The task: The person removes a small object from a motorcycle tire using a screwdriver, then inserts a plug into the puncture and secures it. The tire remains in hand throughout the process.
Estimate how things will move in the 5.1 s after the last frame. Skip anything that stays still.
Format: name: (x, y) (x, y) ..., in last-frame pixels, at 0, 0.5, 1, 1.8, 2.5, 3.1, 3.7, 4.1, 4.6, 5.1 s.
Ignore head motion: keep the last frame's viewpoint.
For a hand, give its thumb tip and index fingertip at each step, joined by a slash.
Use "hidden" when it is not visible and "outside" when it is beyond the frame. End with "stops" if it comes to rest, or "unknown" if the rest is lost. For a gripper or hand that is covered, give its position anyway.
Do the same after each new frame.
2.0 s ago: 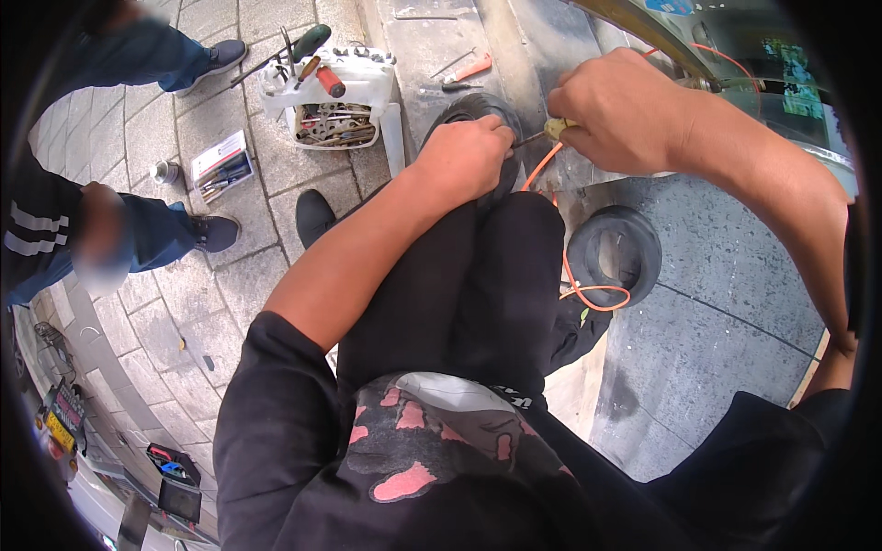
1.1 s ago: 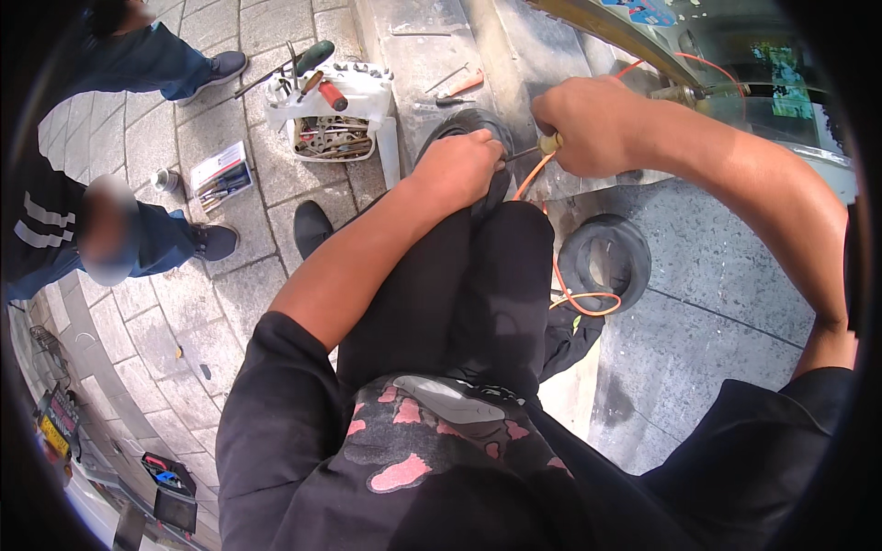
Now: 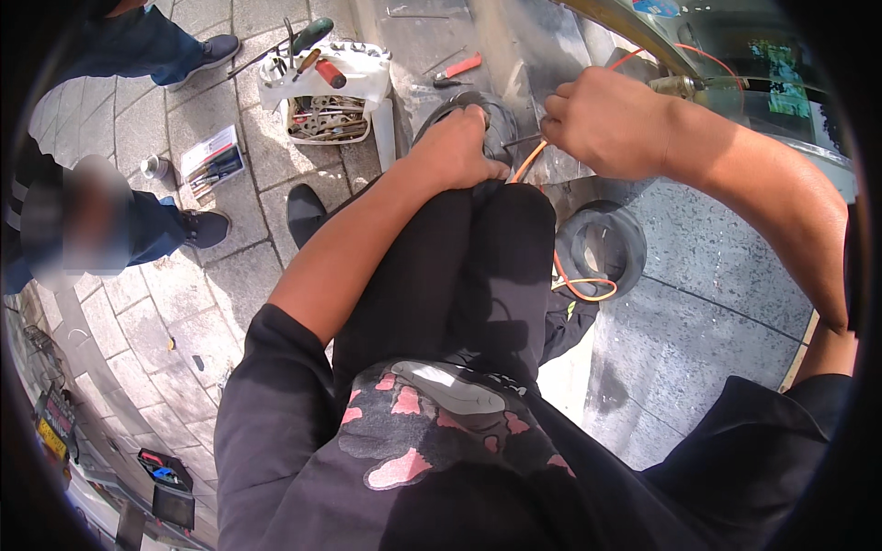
yellow-handled screwdriver: (549, 134) (556, 137) (554, 133) (566, 147) (562, 140) (561, 135) (575, 146) (559, 139) (575, 144) (561, 141)
left hand: (501, 164)/(477, 132) (513, 178)/(475, 156) (514, 179)/(474, 160) (519, 183)/(480, 163) stops
right hand: (584, 141)/(574, 132) (586, 145)/(585, 138) (569, 132)/(590, 136) (570, 149)/(580, 156) (589, 151)/(587, 139) (585, 144)/(581, 132) (572, 142)/(593, 151) (593, 147)/(583, 136) (570, 141)/(595, 153) (588, 151)/(585, 141)

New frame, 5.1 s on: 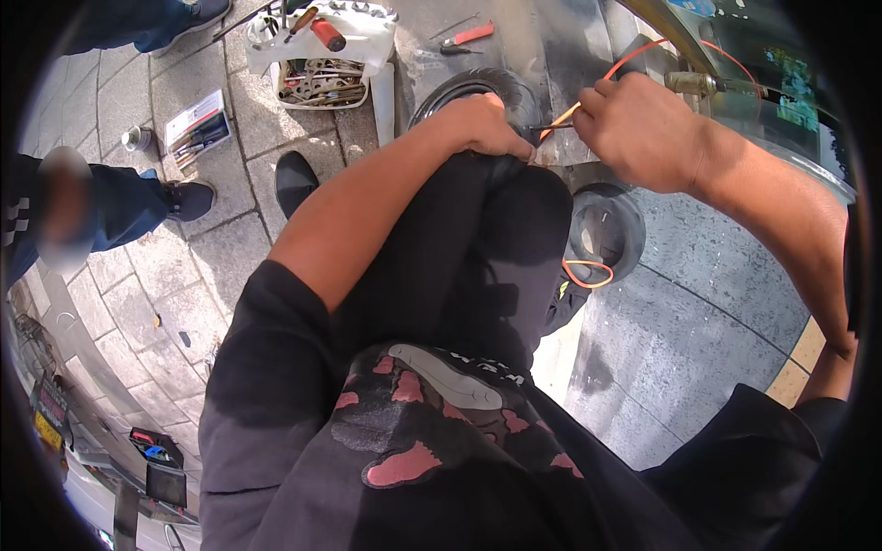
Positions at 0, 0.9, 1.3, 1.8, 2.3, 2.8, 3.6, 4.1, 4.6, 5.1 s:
small black tire on wheel rim: (480, 105) (481, 103) (490, 106) (481, 102) (483, 104) (484, 103) (489, 110) (475, 115) (471, 132) (473, 110)
yellow-handled screwdriver: (579, 124) (573, 121) (590, 132) (568, 121) (577, 120) (608, 88) (570, 90) (521, 108) (531, 127) (534, 145)
left hand: (529, 161)/(482, 130) (530, 160)/(484, 124) (533, 164)/(485, 118) (525, 156)/(479, 114) (527, 157)/(482, 122) (523, 153)/(476, 114) (523, 156)/(469, 118) (507, 162)/(477, 120) (472, 170)/(465, 109) (500, 140)/(428, 69)
right hand: (607, 138)/(604, 128) (602, 133)/(600, 122) (593, 120)/(613, 133) (600, 125)/(601, 127) (587, 123)/(607, 117) (593, 94)/(628, 106) (536, 89)/(535, 93) (521, 119)/(518, 110) (518, 138)/(505, 126) (521, 181)/(516, 139)

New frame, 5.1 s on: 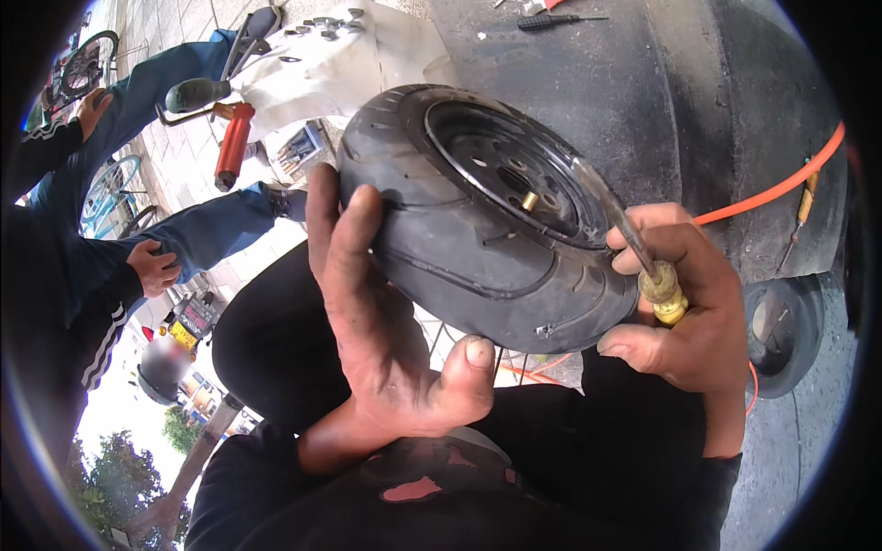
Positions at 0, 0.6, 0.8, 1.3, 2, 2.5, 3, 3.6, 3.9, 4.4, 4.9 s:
small black tire on wheel rim: (489, 220) (450, 192) (467, 169) (465, 170) (510, 180) (508, 187) (516, 195) (537, 196) (531, 198) (521, 183) (502, 179)
yellow-handled screwdriver: (656, 275) (678, 379) (628, 434) (557, 397) (545, 474) (563, 454) (573, 460) (586, 472) (587, 457) (607, 444) (621, 409)
left hand: (485, 339)/(337, 183) (521, 260)/(380, 117) (505, 226)/(384, 105) (524, 208)/(393, 91) (574, 247)/(465, 117) (580, 260)/(482, 138) (590, 262)/(505, 148) (599, 264)/(530, 153) (594, 267)/(519, 156) (583, 252)/(483, 127) (557, 241)/(437, 112)
right hand: (592, 347)/(619, 257) (649, 424)/(672, 360) (623, 467)/(653, 429) (565, 432)/(589, 394) (582, 508)/(564, 503) (597, 503)/(578, 487) (571, 492)/(602, 471) (600, 498)/(615, 496) (596, 484)/(616, 479) (612, 479)/(640, 444) (615, 454)/(647, 388)

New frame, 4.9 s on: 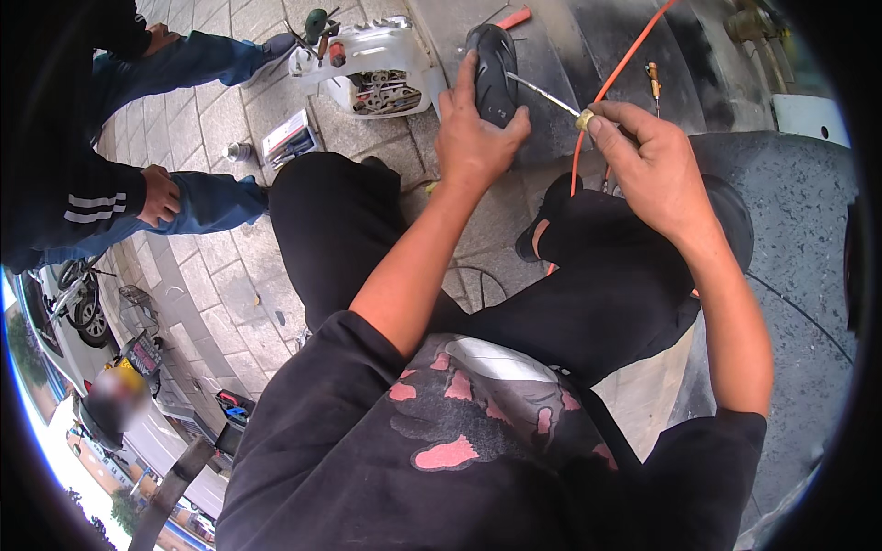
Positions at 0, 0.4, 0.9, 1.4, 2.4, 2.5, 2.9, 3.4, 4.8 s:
small black tire on wheel rim: (492, 83) (494, 83) (494, 87) (492, 84) (500, 83) (500, 82) (489, 79) (496, 81) (471, 57)
yellow-handled screwdriver: (584, 120) (579, 151) (578, 146) (573, 144) (570, 138) (560, 109) (576, 132) (575, 136) (645, 143)
left hand: (522, 116)/(464, 52) (523, 121)/(467, 52) (518, 124)/(466, 53) (518, 123)/(465, 53) (523, 125)/(472, 54) (524, 125)/(473, 54) (515, 117)/(463, 49) (520, 121)/(469, 50) (487, 86)/(433, 54)
right hand: (595, 128)/(593, 123) (594, 160)/(591, 151) (596, 153)/(598, 151) (592, 149)/(591, 144) (585, 145)/(597, 137) (575, 92)/(584, 70) (588, 147)/(586, 121) (598, 154)/(594, 136) (660, 153)/(659, 142)

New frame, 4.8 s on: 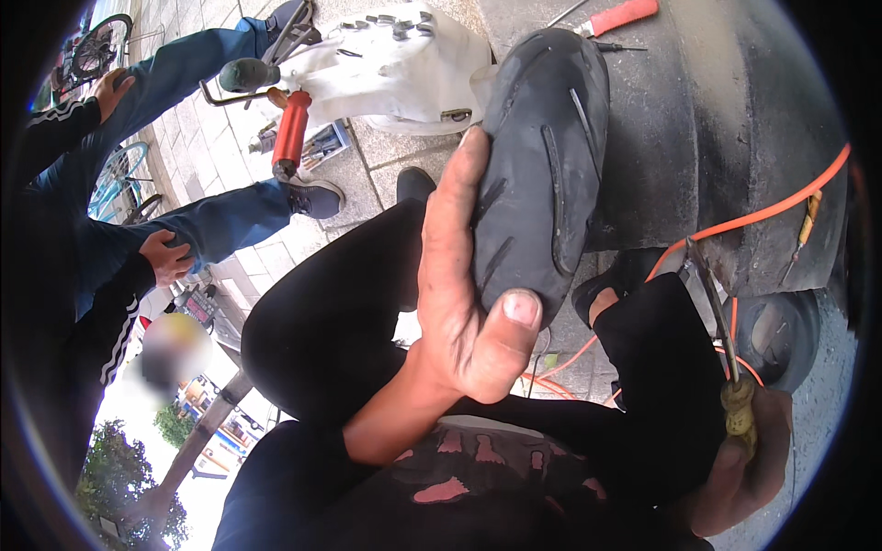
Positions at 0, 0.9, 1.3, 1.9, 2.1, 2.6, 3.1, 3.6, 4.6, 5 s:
small black tire on wheel rim: (542, 172) (552, 174) (553, 174) (590, 202) (602, 195) (599, 201) (599, 204) (609, 202) (552, 181) (553, 203)
yellow-handled screwdriver: (736, 391) (654, 372) (651, 374) (632, 466) (623, 473) (625, 447) (625, 448) (626, 462) (634, 416) (629, 422)
left hand: (545, 296)/(467, 126) (575, 241)/(489, 118) (577, 241)/(488, 120) (609, 277)/(539, 143) (630, 283)/(544, 148) (637, 287)/(554, 158) (635, 284)/(550, 161) (636, 280)/(555, 153) (594, 268)/(490, 143) (590, 284)/(508, 147)
right hand: (726, 447)/(753, 390) (664, 406)/(679, 379) (663, 410)/(681, 381) (646, 489)/(653, 496) (634, 503)/(642, 505) (640, 488)/(645, 456) (627, 483)/(656, 469) (633, 494)/(659, 477) (646, 448)/(659, 409) (634, 454)/(652, 423)

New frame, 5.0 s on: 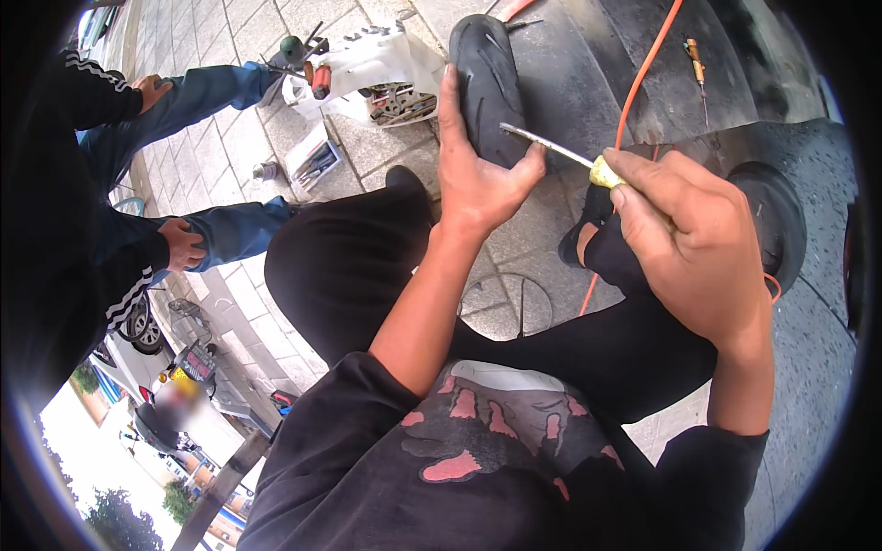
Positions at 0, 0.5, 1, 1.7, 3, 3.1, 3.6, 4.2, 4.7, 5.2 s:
small black tire on wheel rim: (488, 94) (483, 92) (501, 93) (495, 91) (506, 93) (505, 94) (508, 94) (497, 92) stops
yellow-handled screwdriver: (599, 169) (604, 177) (592, 159) (614, 167) (591, 170) (590, 171) (589, 172) (620, 150) (601, 185) (594, 175)
left hand: (537, 143)/(452, 72) (527, 141)/(448, 64) (543, 150)/(473, 63) (534, 143)/(462, 68) (543, 151)/(484, 68) (542, 150)/(483, 67) (551, 157)/(481, 73) (538, 149)/(466, 72) (537, 144)/(466, 66) (535, 142)/(459, 67)
right hand: (629, 201)/(618, 163) (644, 207)/(628, 167) (639, 186)/(622, 150) (648, 189)/(637, 156) (633, 227)/(606, 175) (631, 226)/(603, 174) (633, 223)/(603, 174) (660, 181)/(644, 133) (626, 224)/(620, 188) (623, 209)/(614, 174)

